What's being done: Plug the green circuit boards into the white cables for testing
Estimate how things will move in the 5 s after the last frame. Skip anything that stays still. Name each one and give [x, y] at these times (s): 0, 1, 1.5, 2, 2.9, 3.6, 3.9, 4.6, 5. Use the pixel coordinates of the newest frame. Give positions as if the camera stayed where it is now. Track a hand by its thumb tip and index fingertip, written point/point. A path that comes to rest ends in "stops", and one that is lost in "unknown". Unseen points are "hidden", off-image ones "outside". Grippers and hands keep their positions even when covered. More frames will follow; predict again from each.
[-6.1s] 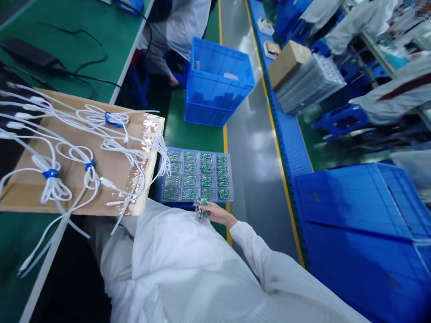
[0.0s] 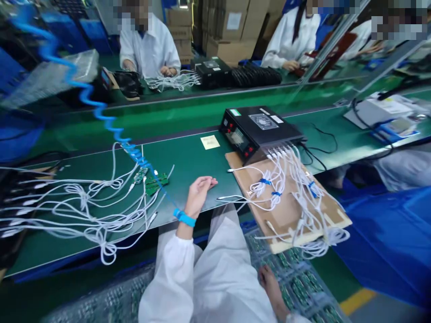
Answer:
stack of green circuit boards: [156, 184] [156, 184] [156, 184] [156, 184] [157, 176] [129, 171] [117, 177] [112, 172] [112, 170]
white test cable: [111, 229] [111, 229] [111, 229] [111, 229] [111, 229] [125, 223] [123, 225] [121, 223] [119, 224]

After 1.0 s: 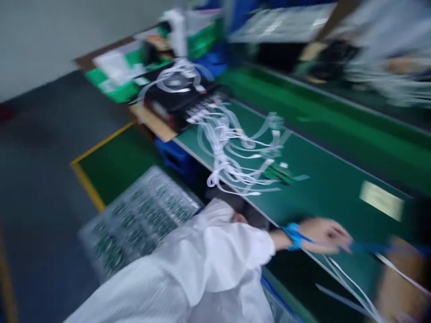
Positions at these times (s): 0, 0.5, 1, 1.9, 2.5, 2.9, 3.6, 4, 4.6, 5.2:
stack of green circuit boards: [279, 174] [279, 174] [279, 174] [284, 166] [280, 144] [269, 140] [275, 134] stops

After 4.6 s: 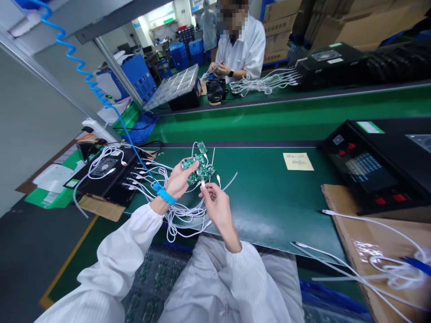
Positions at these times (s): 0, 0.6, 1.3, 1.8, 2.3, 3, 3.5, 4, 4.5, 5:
stack of green circuit boards: [193, 170] [192, 169] [198, 167] [199, 168] [194, 175] [196, 187] [193, 186] [195, 184] [177, 175] [179, 178]
green circuit board: hidden hidden hidden hidden [214, 169] [222, 175] [217, 169] [221, 169] [201, 179] [207, 178]
left hand: [200, 161]/[197, 160] [202, 163]/[195, 160] [209, 164]/[203, 161] [210, 166]/[205, 162] [208, 179]/[204, 174] [212, 195]/[206, 191] [210, 192]/[204, 189] [206, 189]/[204, 187] [194, 177]/[191, 178] [195, 181]/[191, 181]
right hand: [202, 186]/[200, 189] [201, 186]/[199, 189] [205, 184]/[204, 187] [206, 183]/[208, 180] [214, 175]/[217, 173] [217, 180]/[217, 174] [214, 174]/[216, 175] [216, 175]/[220, 173] [204, 183]/[198, 176] [205, 180]/[204, 175]

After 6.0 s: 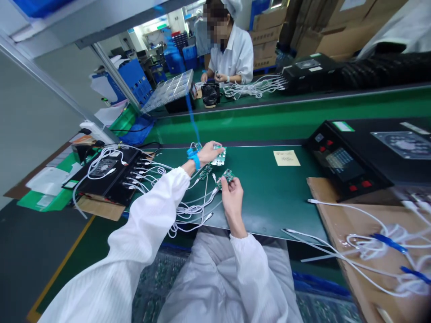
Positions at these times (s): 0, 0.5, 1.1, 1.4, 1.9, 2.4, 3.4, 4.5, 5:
green circuit board: [226, 178] [225, 176] [212, 168] [216, 165] [243, 152] [219, 171] [217, 167] [223, 172] [225, 173]
left hand: [222, 150]/[220, 149] [219, 173]/[212, 181] [208, 174]/[207, 181] [211, 171]/[211, 178] [208, 173]/[207, 178] [212, 178]/[211, 178] [209, 178]/[210, 177] [212, 184]/[211, 181] [215, 184]/[213, 180]
right hand: [220, 176]/[223, 177] [222, 171]/[222, 172] [212, 158]/[214, 161] [216, 158]/[216, 158] [248, 146]/[248, 149] [234, 148]/[223, 164] [224, 149]/[218, 162] [227, 152]/[224, 166] [234, 153]/[224, 168]

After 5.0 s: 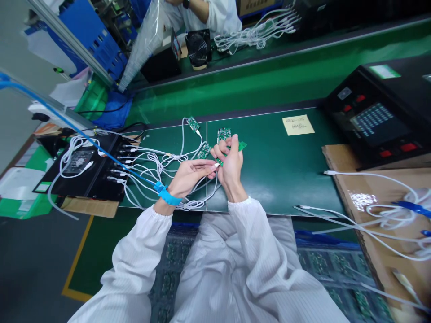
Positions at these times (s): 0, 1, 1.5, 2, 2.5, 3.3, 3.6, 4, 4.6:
green circuit board: [231, 153] [227, 151] [226, 149] [230, 153] [220, 156] [204, 160] [214, 156] [220, 156] [250, 133]
white test cable: [193, 203] [192, 202] [192, 200] [192, 200] [189, 201] [183, 204] [189, 204] [196, 203] [194, 203]
left hand: [219, 168]/[216, 163] [217, 164]/[214, 159] [217, 162]/[214, 157] [208, 182]/[208, 176] [204, 171]/[205, 169] [197, 158]/[197, 159] [209, 171]/[205, 175] [214, 165]/[210, 177] [208, 157]/[210, 164]
right hand: [242, 126]/[229, 147] [255, 125]/[239, 140] [243, 125]/[233, 138] [219, 148]/[226, 146] unknown

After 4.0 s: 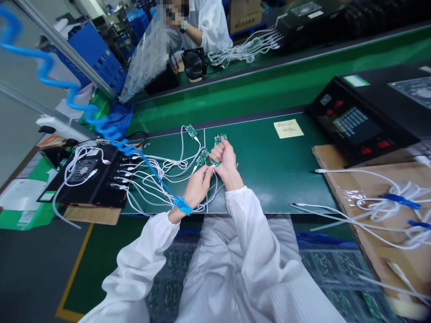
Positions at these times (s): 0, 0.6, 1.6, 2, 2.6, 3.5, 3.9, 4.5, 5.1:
green circuit board: [218, 160] [245, 137] [218, 150] [218, 151] [218, 153] [221, 158] [223, 155] [222, 154] [222, 149]
white test cable: [197, 205] [196, 205] [195, 209] [189, 204] [184, 203] [188, 202] [189, 195] [189, 202] [188, 201]
left hand: [213, 168]/[210, 179] [207, 160]/[209, 167] [210, 161]/[212, 163] [168, 165]/[173, 160] [128, 176]/[105, 154] [147, 171]/[141, 158] [210, 193]/[214, 193] [199, 179]/[195, 180] [203, 180]/[197, 173]
right hand: [224, 128]/[227, 151] [260, 114]/[252, 130] [212, 144]/[216, 146] [211, 144]/[216, 147] [213, 145]/[217, 147] [225, 150]/[222, 160] [226, 151]/[230, 154] [224, 149]/[228, 152] [227, 146]/[231, 150]

